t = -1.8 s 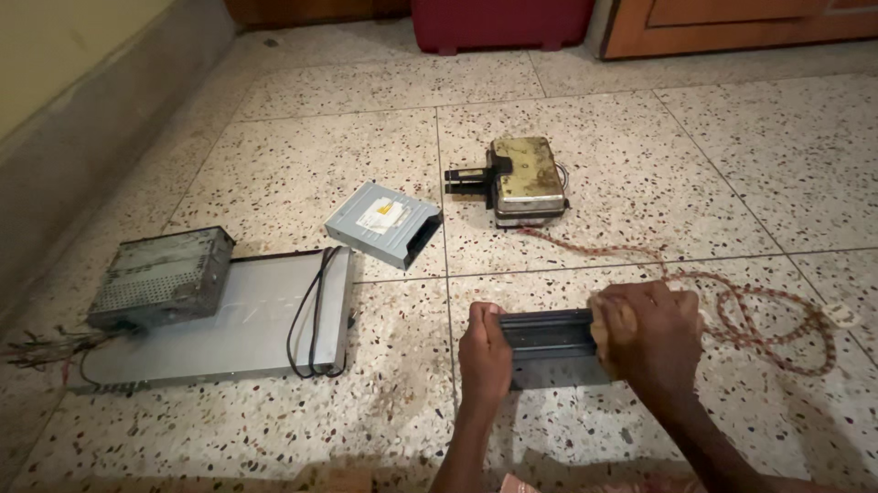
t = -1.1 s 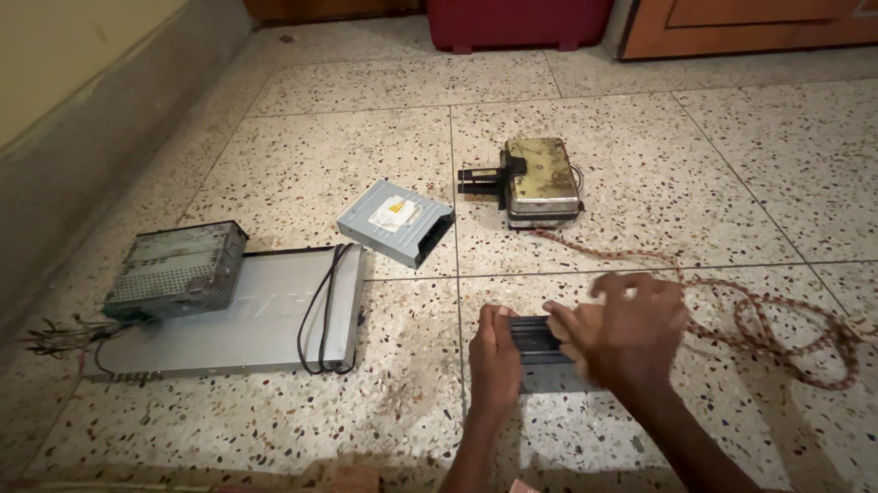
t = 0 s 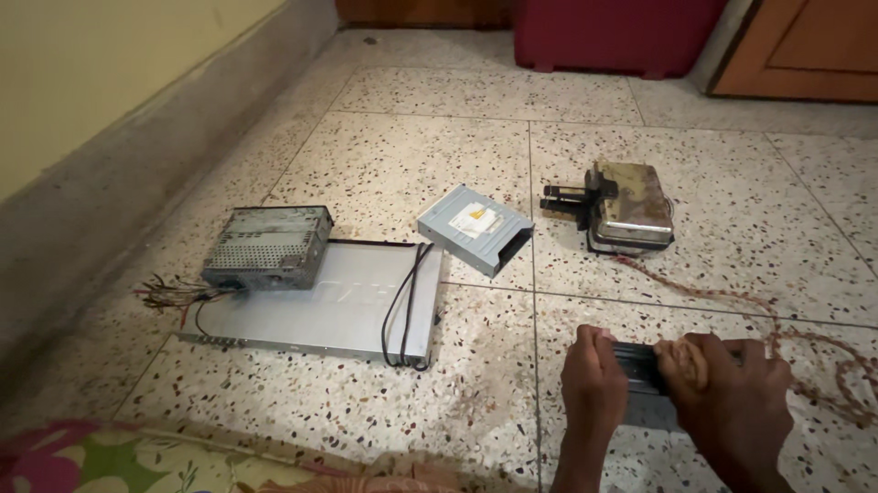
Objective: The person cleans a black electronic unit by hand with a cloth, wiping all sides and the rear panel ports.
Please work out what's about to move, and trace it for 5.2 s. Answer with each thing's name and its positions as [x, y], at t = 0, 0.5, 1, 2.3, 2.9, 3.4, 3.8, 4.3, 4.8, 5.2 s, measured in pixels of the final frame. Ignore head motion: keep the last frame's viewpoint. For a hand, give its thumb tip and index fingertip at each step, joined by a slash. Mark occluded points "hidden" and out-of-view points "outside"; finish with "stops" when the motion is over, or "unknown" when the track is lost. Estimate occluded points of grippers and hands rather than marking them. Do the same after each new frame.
black electronic unit: [648, 383] [658, 381] [662, 385] [627, 372] [640, 378] [662, 388] [665, 386] [674, 389] [683, 388] [662, 385]
tan cleaning cloth: [682, 364] [689, 358] [695, 369] [651, 354] [681, 357] [697, 367] [710, 369] [665, 368] [651, 366] [681, 364]
left hand: [604, 332]/[606, 342] [605, 334]/[607, 341] [608, 333]/[614, 349] [581, 332]/[587, 335] [591, 329]/[600, 344] [612, 330]/[619, 345] [609, 328]/[616, 344] [604, 335]/[612, 350] stops
right hand: [663, 362]/[688, 345] [674, 348]/[693, 335] [678, 358]/[689, 347] [642, 346]/[649, 331] [667, 348]/[676, 335] [682, 357]/[698, 347] [694, 357]/[712, 353] [653, 361]/[663, 347] [639, 356]/[650, 347] [669, 350]/[684, 345]

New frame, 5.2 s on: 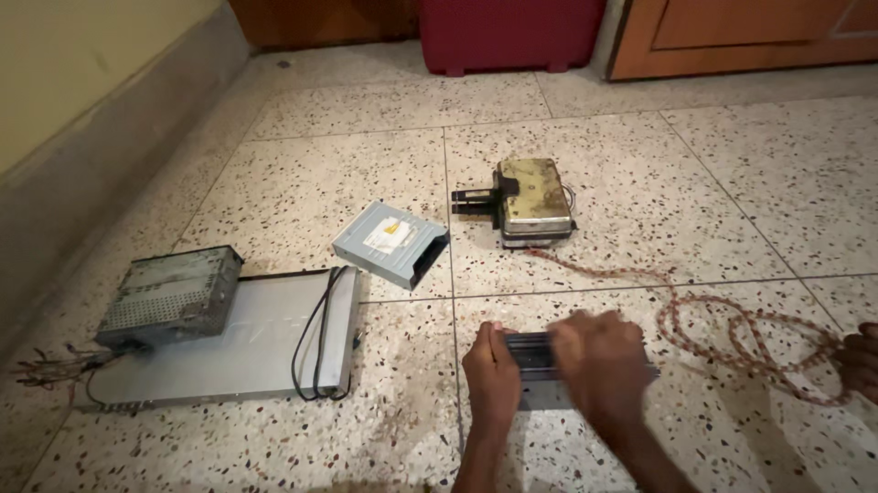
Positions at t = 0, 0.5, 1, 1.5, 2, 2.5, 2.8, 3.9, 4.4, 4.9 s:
black electronic unit: [557, 367] [565, 367] [566, 368] [580, 369] [577, 371] [576, 373] [589, 371] [615, 362] [579, 373] [583, 375]
tan cleaning cloth: [567, 345] [609, 342] [614, 346] [534, 351] [522, 354] [653, 354] [669, 389] [697, 329] [618, 344] [626, 341]
left hand: [496, 326]/[509, 339] [496, 326]/[511, 339] [496, 328]/[511, 340] [501, 330]/[509, 345] [498, 334]/[514, 350] [503, 333]/[505, 335] [570, 347]/[538, 339] [619, 397]/[579, 342] [565, 337]/[555, 335] [544, 332]/[542, 347]
right hand: [554, 333]/[568, 327] [599, 330]/[616, 324] [607, 334]/[612, 324] [525, 344]/[536, 334] [516, 350]/[526, 334] [648, 329]/[657, 312] [676, 343]/[650, 350] [705, 313]/[686, 317] [609, 326]/[614, 316] [615, 332]/[620, 319]

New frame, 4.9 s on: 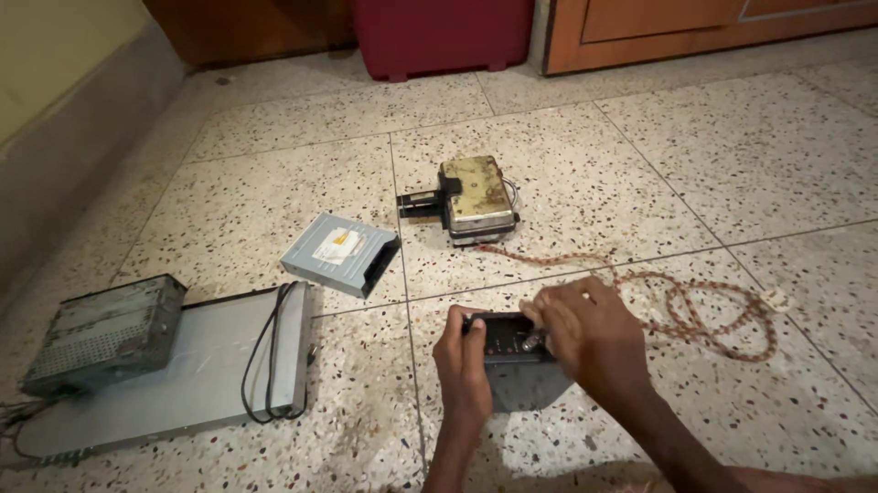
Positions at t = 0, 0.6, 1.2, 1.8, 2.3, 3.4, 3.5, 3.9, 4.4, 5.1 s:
tan cleaning cloth: [554, 319] [540, 321] [507, 316] [500, 326] [495, 317] [549, 345] [559, 339] [557, 342] [566, 307] [561, 316]
left hand: [479, 321]/[479, 335] [476, 325]/[481, 329] [460, 318]/[472, 315] [450, 318]/[472, 323] [457, 319]/[478, 328] [466, 324]/[480, 329] [467, 324]/[480, 327] [487, 324]/[479, 330] [489, 334]/[477, 330] [473, 322]/[479, 328]
right hand: [543, 312]/[546, 299] [531, 322]/[540, 296] [505, 315]/[496, 293] [496, 326]/[490, 310] [483, 327]/[480, 325] [548, 354]/[536, 332] [565, 343]/[552, 330] [546, 340]/[548, 327] [564, 313]/[559, 300] [559, 313]/[556, 301]

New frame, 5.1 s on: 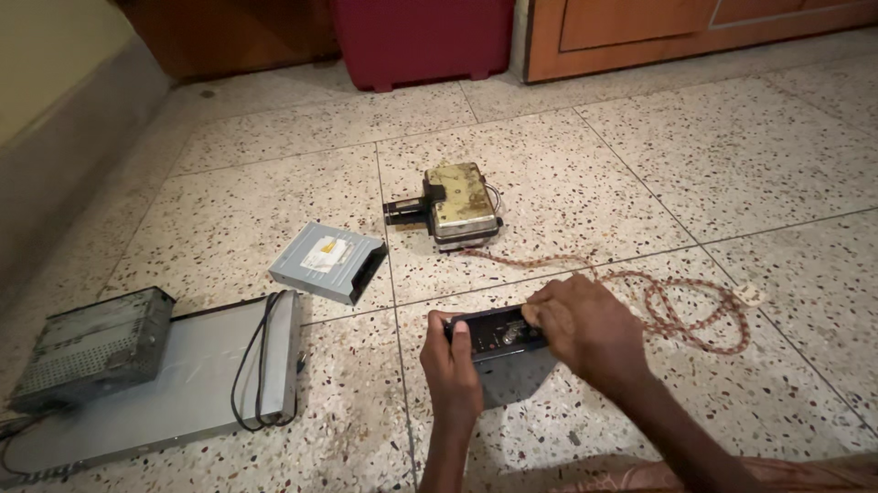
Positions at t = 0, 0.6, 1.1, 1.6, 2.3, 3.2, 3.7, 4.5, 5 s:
tan cleaning cloth: [543, 314] [552, 311] [510, 310] [524, 311] [541, 314] [542, 337] [475, 319] [533, 310] [552, 313]
left hand: [459, 322]/[465, 328] [461, 329]/[461, 325] [465, 321]/[465, 324] [467, 319]/[465, 326] [466, 320]/[464, 328] [463, 324]/[464, 328] [450, 315]/[461, 325] [462, 330]/[459, 321] [464, 335]/[451, 314]
right hand: [541, 311]/[538, 299] [547, 308]/[544, 311] [510, 307]/[501, 298] [515, 312]/[514, 301] [532, 303]/[525, 297] [540, 337]/[535, 317] [475, 316]/[466, 321] [534, 303]/[524, 291] [558, 309]/[557, 297]

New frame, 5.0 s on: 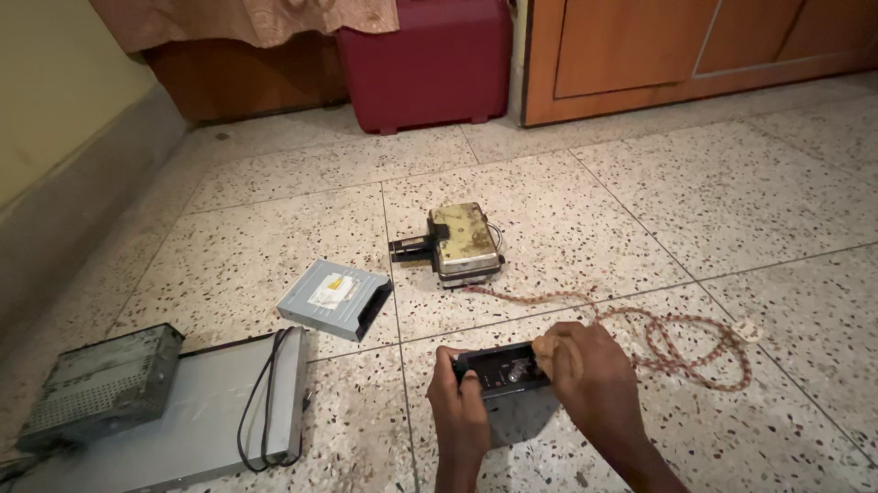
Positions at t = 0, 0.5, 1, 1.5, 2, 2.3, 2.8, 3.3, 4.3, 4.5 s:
black electronic unit: [510, 389] [501, 384] [503, 390] [472, 402] [513, 397] [504, 405] [496, 409] [509, 402] [498, 407] [493, 405]
tan cleaning cloth: [554, 353] [522, 371] [535, 372] [548, 425] [534, 409] [518, 408] [519, 403] [447, 397] [538, 368] [497, 387]
left hand: [469, 376]/[456, 354] [465, 371]/[456, 356] [467, 368]/[465, 366] [410, 383]/[424, 367] [430, 380]/[460, 392] [421, 393]/[448, 393] [445, 377]/[454, 397] [439, 386]/[447, 390] [425, 376]/[453, 386] [430, 377]/[451, 388]
right hand: [560, 349]/[558, 338] [522, 394]/[518, 377] [538, 394]/[545, 377] [531, 413]/[534, 398] [528, 424]/[521, 402] [518, 427]/[507, 405] [504, 412]/[512, 378] [446, 399]/[449, 393] [540, 364]/[537, 364] [493, 385]/[487, 386]

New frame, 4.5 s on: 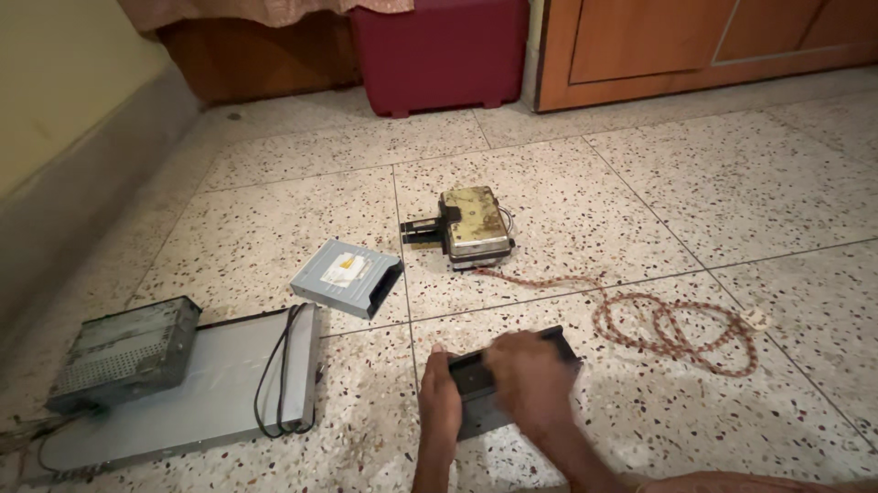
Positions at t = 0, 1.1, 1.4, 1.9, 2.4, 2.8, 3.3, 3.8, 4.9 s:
black electronic unit: [497, 381] [502, 385] [503, 389] [509, 392] [500, 394] [510, 396] [504, 396] stops
tan cleaning cloth: [502, 362] [541, 347] [547, 362] [449, 381] [545, 362] [455, 395] [546, 373] [515, 377] [480, 386]
left hand: [435, 352]/[456, 363] [432, 351]/[444, 354] [434, 345]/[448, 359] [465, 410]/[448, 359] [478, 415]/[447, 360] [472, 419]/[456, 373] stops
right hand: [499, 359]/[492, 361] [538, 339]/[534, 344] [551, 358]/[547, 352] [446, 378]/[453, 375] [550, 359]/[550, 344] [463, 415]/[460, 376] [544, 376]/[542, 358] [517, 379]/[521, 368] [477, 390]/[481, 374]

